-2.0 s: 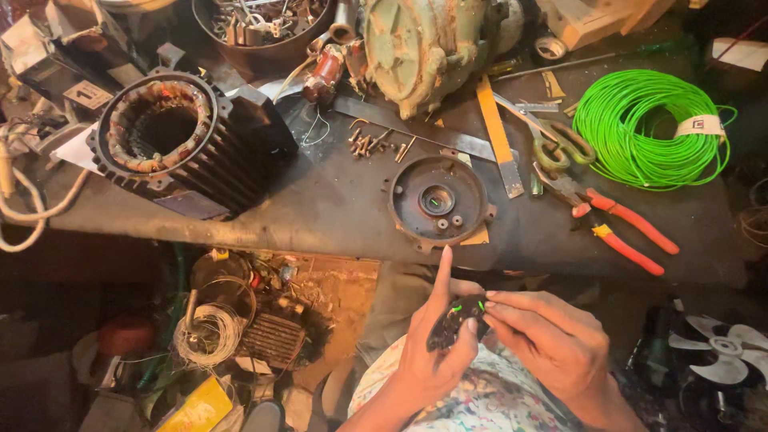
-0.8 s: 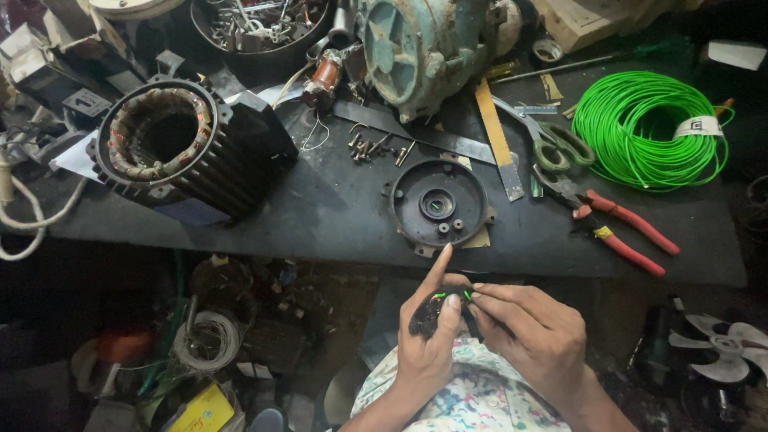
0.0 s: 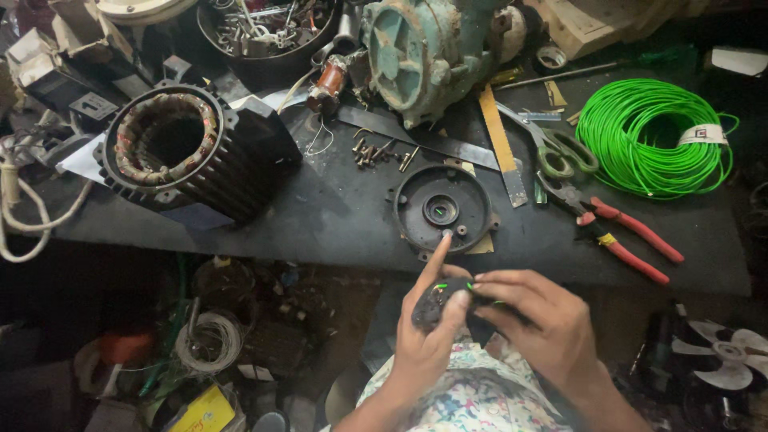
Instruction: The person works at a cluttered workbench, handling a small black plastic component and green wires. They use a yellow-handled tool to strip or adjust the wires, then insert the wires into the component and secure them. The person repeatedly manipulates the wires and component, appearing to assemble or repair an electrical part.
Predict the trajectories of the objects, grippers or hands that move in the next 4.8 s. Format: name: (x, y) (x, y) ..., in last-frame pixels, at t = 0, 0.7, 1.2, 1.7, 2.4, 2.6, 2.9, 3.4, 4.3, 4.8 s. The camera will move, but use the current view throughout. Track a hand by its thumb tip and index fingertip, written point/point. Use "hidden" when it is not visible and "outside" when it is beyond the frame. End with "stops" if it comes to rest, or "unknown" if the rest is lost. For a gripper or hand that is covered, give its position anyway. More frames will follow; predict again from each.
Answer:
black plastic switch plate with green wires: (440, 300) (443, 286) (457, 236) (453, 232) (467, 214) (474, 213) (471, 217) (457, 232) (453, 231) (445, 227)
left hand: (466, 300)/(447, 239) (418, 284)/(447, 241) (401, 221)/(415, 186) (413, 195)/(422, 170) (409, 180)/(434, 142) (415, 174)/(437, 132) (410, 198)/(432, 152) (438, 305)/(451, 271) (416, 310)/(407, 263) (331, 264)/(413, 222)
right hand: (482, 313)/(483, 285) (477, 286)/(472, 253) (488, 242)/(485, 210) (481, 242)/(474, 213) (493, 223)/(481, 196) (499, 214)/(490, 187) (503, 216)/(502, 209) (504, 231)/(489, 223) (485, 230)/(470, 207) (482, 237)/(462, 216)

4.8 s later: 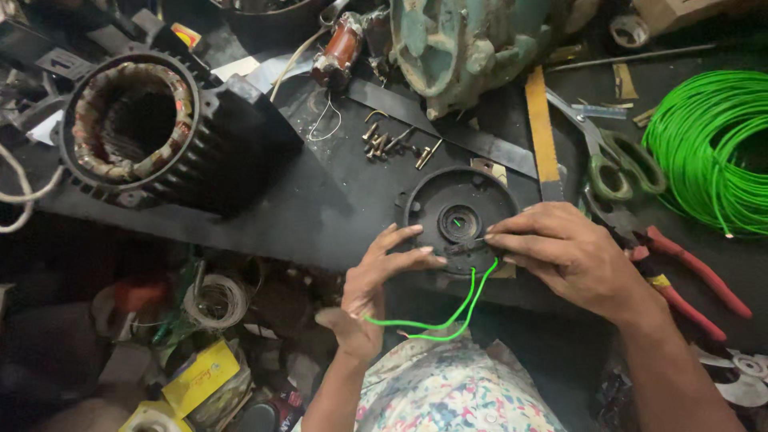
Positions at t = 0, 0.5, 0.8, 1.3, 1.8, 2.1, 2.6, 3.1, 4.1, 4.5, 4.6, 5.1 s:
black plastic switch plate with green wires: (468, 257) (469, 252) (467, 247) (468, 247) (468, 247) (468, 252) (468, 255) (465, 248) (462, 246) stops
left hand: (318, 316)/(430, 244) (356, 311)/(439, 254) (351, 306)/(439, 249) (355, 297)/(436, 255) (353, 297)/(445, 257) (422, 268)/(448, 262) (431, 281)/(449, 258) (366, 315)/(443, 252) (389, 304)/(435, 236) (380, 294)/(435, 235) (362, 278)/(437, 233) (335, 272)/(433, 231)
right hand: (512, 264)/(491, 239) (503, 264)/(489, 234) (503, 260)/(487, 232) (512, 262)/(488, 233) (510, 264)/(485, 234) (507, 264)/(483, 233) (502, 263)/(487, 231) (510, 251)/(499, 226) (511, 253)/(493, 228) (512, 253)/(494, 228) (507, 251)/(493, 226) (496, 270)/(490, 222)

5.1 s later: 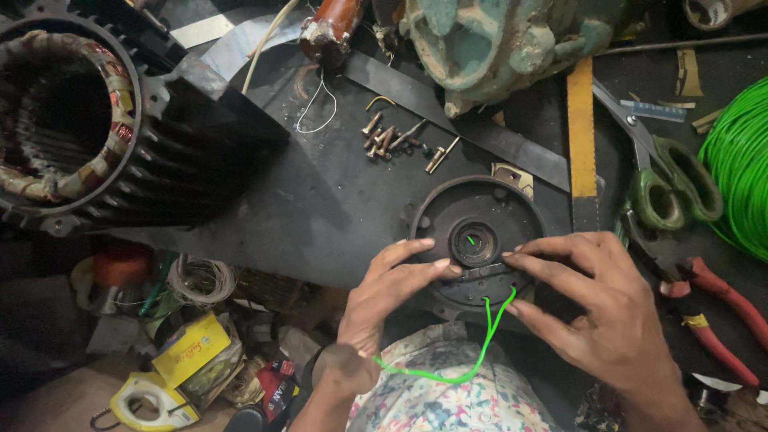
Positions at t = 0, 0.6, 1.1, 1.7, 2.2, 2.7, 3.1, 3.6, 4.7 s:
black plastic switch plate with green wires: (479, 286) (479, 286) (477, 284) (479, 284) (479, 282) (481, 282) (491, 285) (495, 287) (486, 265)
left hand: (325, 346)/(446, 265) (426, 313)/(431, 244) (479, 318)/(462, 228) (481, 311)/(455, 222) (475, 300)/(453, 221) (474, 295)/(456, 217) (472, 290)/(460, 220) (473, 298)/(466, 227) (464, 281)/(464, 236)
right hand: (517, 310)/(514, 256) (518, 306)/(511, 259) (514, 305)/(512, 259) (531, 292)/(516, 261) (533, 289)/(516, 258) (529, 275)/(518, 251) (549, 293)/(526, 262) (548, 295)/(522, 269) (533, 271)/(526, 249)

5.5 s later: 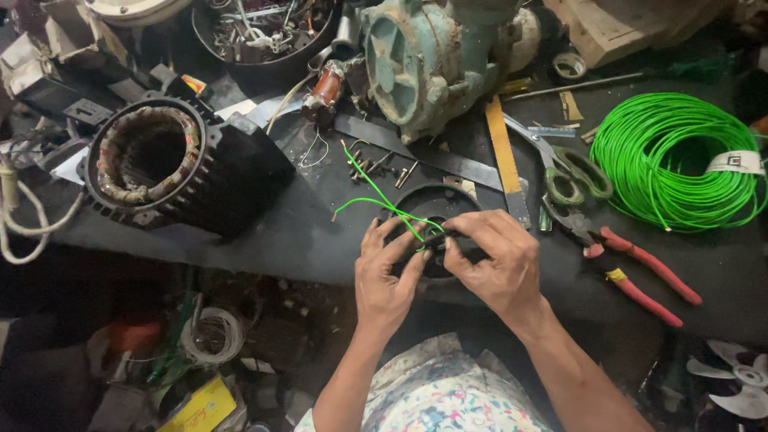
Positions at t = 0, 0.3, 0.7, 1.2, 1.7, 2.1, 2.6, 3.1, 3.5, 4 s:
black plastic switch plate with green wires: (433, 238) (433, 236) (432, 239) (432, 239) (432, 240) (432, 240) (437, 248) (435, 262) stops
left hand: (424, 254)/(421, 225) (425, 251)/(419, 224) (424, 252)/(417, 223) (423, 250)/(416, 222) (424, 252)/(412, 218) (423, 251)/(412, 218) (427, 259)/(417, 219) (433, 283)/(427, 222) stops
right hand: (450, 243)/(453, 225) (452, 237)/(452, 219) (451, 241)/(452, 221) (446, 238)/(451, 223) (453, 240)/(452, 221) (449, 240)/(451, 223) (462, 251)/(462, 234) (480, 269)/(470, 256) (479, 269)/(468, 250) (476, 263)/(459, 239)

